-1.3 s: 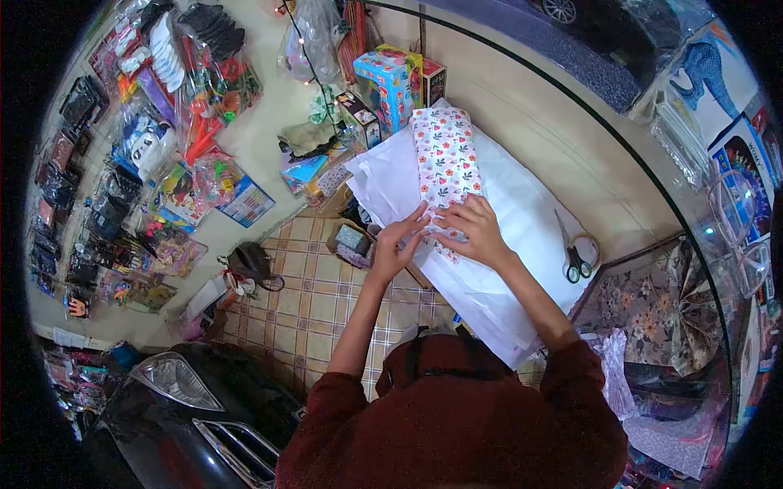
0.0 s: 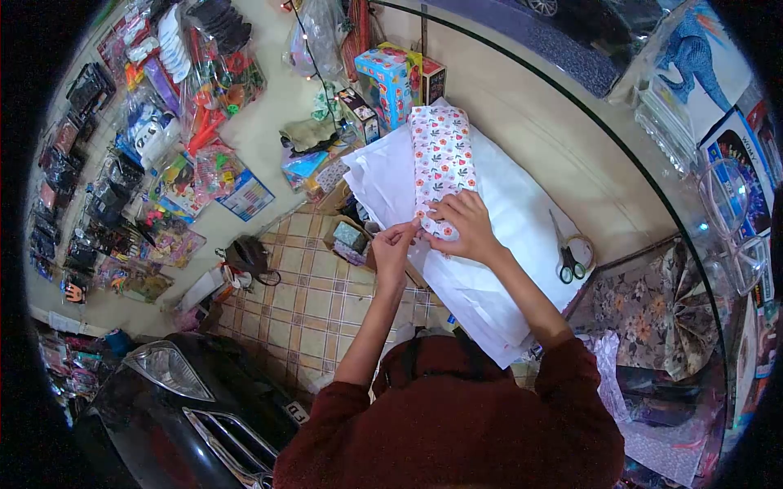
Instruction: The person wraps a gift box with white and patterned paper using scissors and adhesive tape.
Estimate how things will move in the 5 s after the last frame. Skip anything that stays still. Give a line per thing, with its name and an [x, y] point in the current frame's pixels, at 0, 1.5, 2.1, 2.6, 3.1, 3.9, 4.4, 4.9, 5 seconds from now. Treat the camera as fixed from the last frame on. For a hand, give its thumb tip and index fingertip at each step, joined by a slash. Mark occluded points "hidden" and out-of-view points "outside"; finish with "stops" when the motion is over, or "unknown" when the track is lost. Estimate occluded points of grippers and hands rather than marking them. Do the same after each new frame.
black and green scissors: [565, 253] [565, 253] [565, 253] [565, 253] [567, 246] [571, 235] [510, 243] [496, 258] [503, 251]
roll of clear adhesive tape: [577, 253] [577, 253] [577, 253] [577, 253] [577, 253] [585, 231] [495, 235] [469, 246] [465, 250]
left hand: [416, 223]/[418, 226] [424, 228]/[424, 202] [421, 228]/[423, 206] [420, 220]/[427, 199] [485, 284]/[495, 269] unknown
right hand: [432, 239]/[432, 212] [432, 238]/[432, 213] [452, 228]/[449, 216] [479, 220]/[462, 206] [549, 251]/[568, 227] [563, 249]/[575, 235] [501, 265]/[499, 243] [487, 281]/[480, 256] [493, 274]/[488, 250]

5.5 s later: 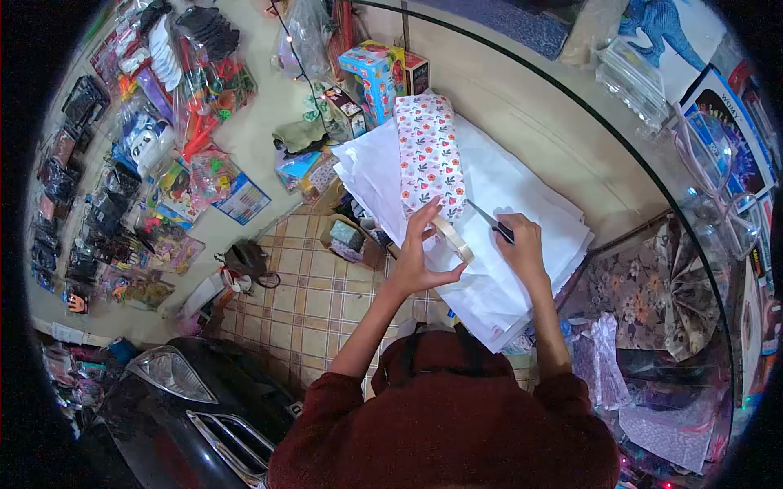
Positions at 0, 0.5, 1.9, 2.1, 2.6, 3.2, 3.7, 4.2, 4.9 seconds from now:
roll of clear adhesive tape: [450, 238] [445, 227] [416, 236] [424, 239] [427, 242] [417, 238] [422, 232] [425, 239] [428, 238]
left hand: [463, 269]/[435, 205] [468, 258]/[426, 191] [441, 270]/[405, 199] [445, 272]/[418, 204] [448, 270]/[417, 202] [443, 265]/[404, 197] [454, 262]/[402, 196] [453, 267]/[416, 206] [451, 267]/[415, 210]
right hand: [501, 233]/[502, 218] [458, 243]/[443, 231] [426, 257]/[410, 243] [431, 255]/[416, 245] [434, 248]/[414, 247] [427, 252]/[402, 239] [433, 244]/[413, 247] [429, 247]/[417, 256] [433, 247]/[417, 248]

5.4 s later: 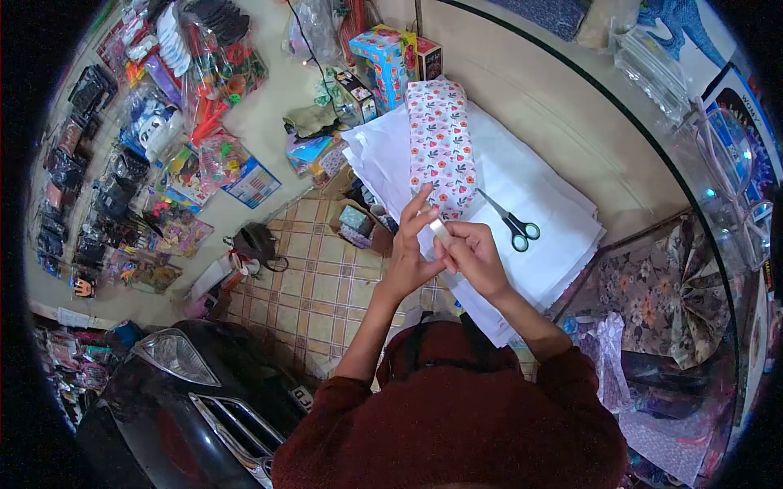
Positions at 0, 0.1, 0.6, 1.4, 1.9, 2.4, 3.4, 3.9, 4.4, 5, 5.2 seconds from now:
roll of clear adhesive tape: [438, 229] [439, 228] [429, 225] [441, 221] [435, 223] [453, 234] [424, 213] [428, 232] [439, 220] [435, 224] [446, 224]
left hand: [457, 254]/[437, 208] [458, 253]/[437, 208] [455, 252]/[430, 188] [459, 255]/[432, 187] [453, 251]/[430, 189] [465, 265]/[437, 191] [384, 207]/[406, 177] [410, 211]/[417, 185] [461, 265]/[425, 181] [446, 258]/[439, 200] [451, 257]/[454, 209]
right hand: [441, 240]/[436, 256] [441, 239]/[432, 255] [443, 249]/[423, 245] [452, 237]/[431, 243] [450, 241]/[431, 250] [453, 211]/[432, 235] [448, 226]/[442, 217] [435, 244]/[422, 252] [449, 232]/[422, 233] [444, 236]/[421, 244] [452, 229]/[435, 245]

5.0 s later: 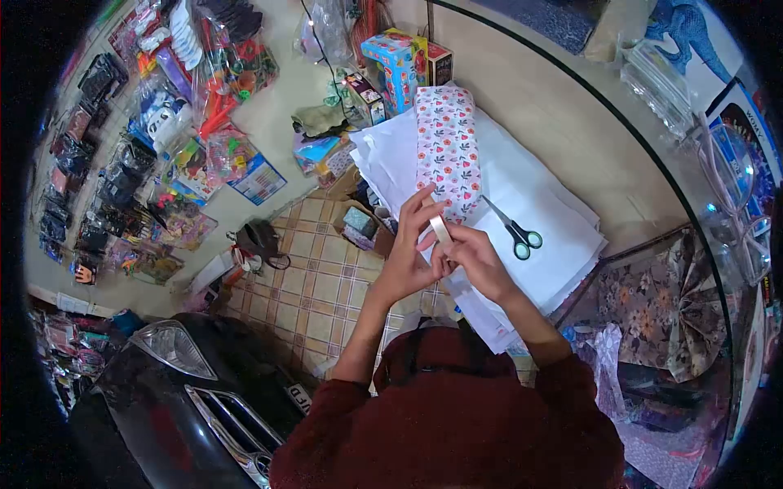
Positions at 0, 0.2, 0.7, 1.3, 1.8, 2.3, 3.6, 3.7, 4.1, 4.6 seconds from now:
roll of clear adhesive tape: [439, 229] [450, 229] [441, 231] [445, 233] [433, 239] [369, 233] [210, 130] [213, 126] [224, 118] [219, 103]
left hand: [449, 262]/[444, 205] [453, 262]/[458, 214] [457, 269]/[446, 209] [457, 270]/[449, 211] [447, 268]/[425, 204] [383, 254]/[365, 210] [227, 137]/[204, 122] [230, 132]/[206, 117] [237, 123]/[220, 111] [230, 112]/[217, 99]
right hand: [447, 240]/[424, 247] [455, 234]/[438, 249] [451, 246]/[430, 253] [456, 244]/[437, 255] [441, 244]/[421, 252] [375, 236]/[376, 257] [209, 126]/[203, 134] [214, 123]/[208, 131] [223, 116]/[217, 121] [215, 100]/[211, 106]

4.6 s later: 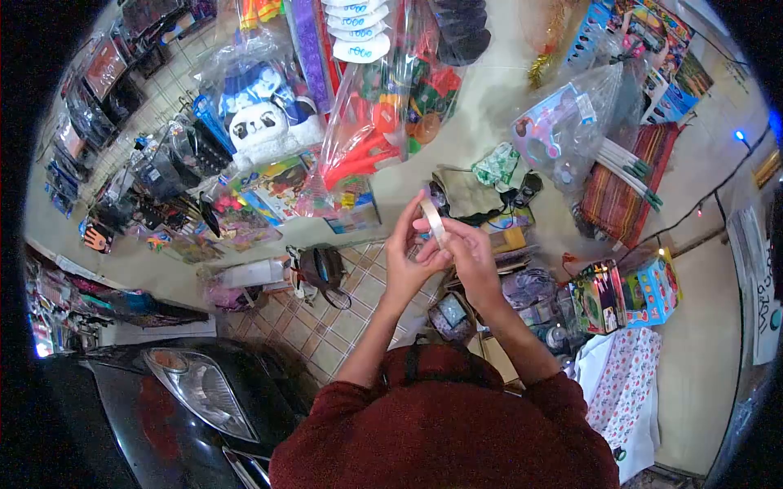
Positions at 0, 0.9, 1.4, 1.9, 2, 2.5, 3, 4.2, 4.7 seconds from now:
roll of clear adhesive tape: [432, 222] [399, 178] [404, 188] [406, 194] [407, 194] [412, 201] [434, 172] [468, 134] [488, 145]
left hand: [446, 249]/[417, 193] [407, 200]/[395, 156] [410, 205]/[395, 164] [408, 212]/[399, 174] [408, 211]/[403, 175] [405, 204]/[410, 183] [420, 177]/[417, 163] [450, 124]/[449, 123] [446, 128]/[454, 133]
right hand: [444, 233]/[418, 224] [415, 188]/[413, 169] [416, 195]/[419, 188] [416, 202]/[422, 193] [415, 202]/[419, 193] [428, 212]/[422, 195] [433, 179]/[439, 168] [474, 143]/[473, 149] [493, 147]/[494, 158]

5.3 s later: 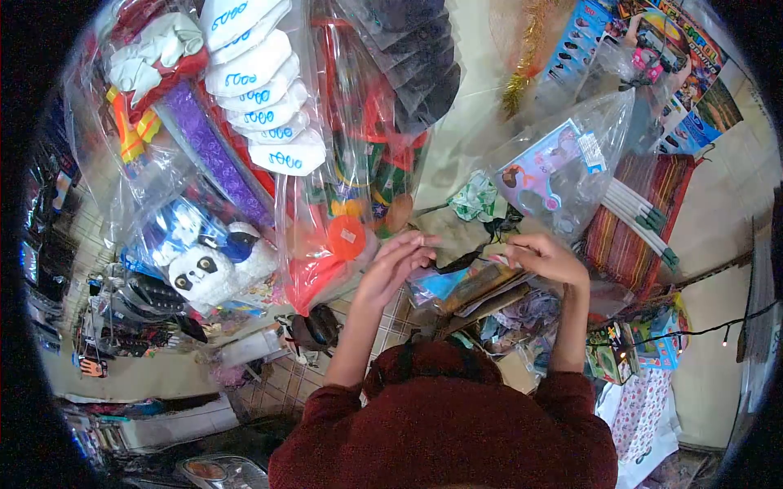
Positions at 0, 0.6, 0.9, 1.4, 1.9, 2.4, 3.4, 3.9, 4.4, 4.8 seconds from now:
roll of clear adhesive tape: [507, 253] [515, 255] [502, 261] [508, 260] [501, 264] [514, 310] [499, 419] [545, 463] [617, 478] [630, 479]
left hand: [415, 241]/[425, 239] [404, 243]/[418, 245] [404, 249]/[418, 251] [406, 247]/[414, 249] [398, 251]/[407, 258] [392, 297]/[406, 305] [375, 415]/[386, 420] [431, 468]/[444, 466] outside outside
right hand: [507, 252]/[509, 260] [559, 233]/[524, 245] [512, 257]/[501, 256] [503, 267]/[502, 262] [497, 272]/[482, 251] [508, 320]/[495, 313] [488, 420]/[490, 421] [553, 463]/[551, 464] [627, 478]/[614, 475] [630, 487]/[629, 479]

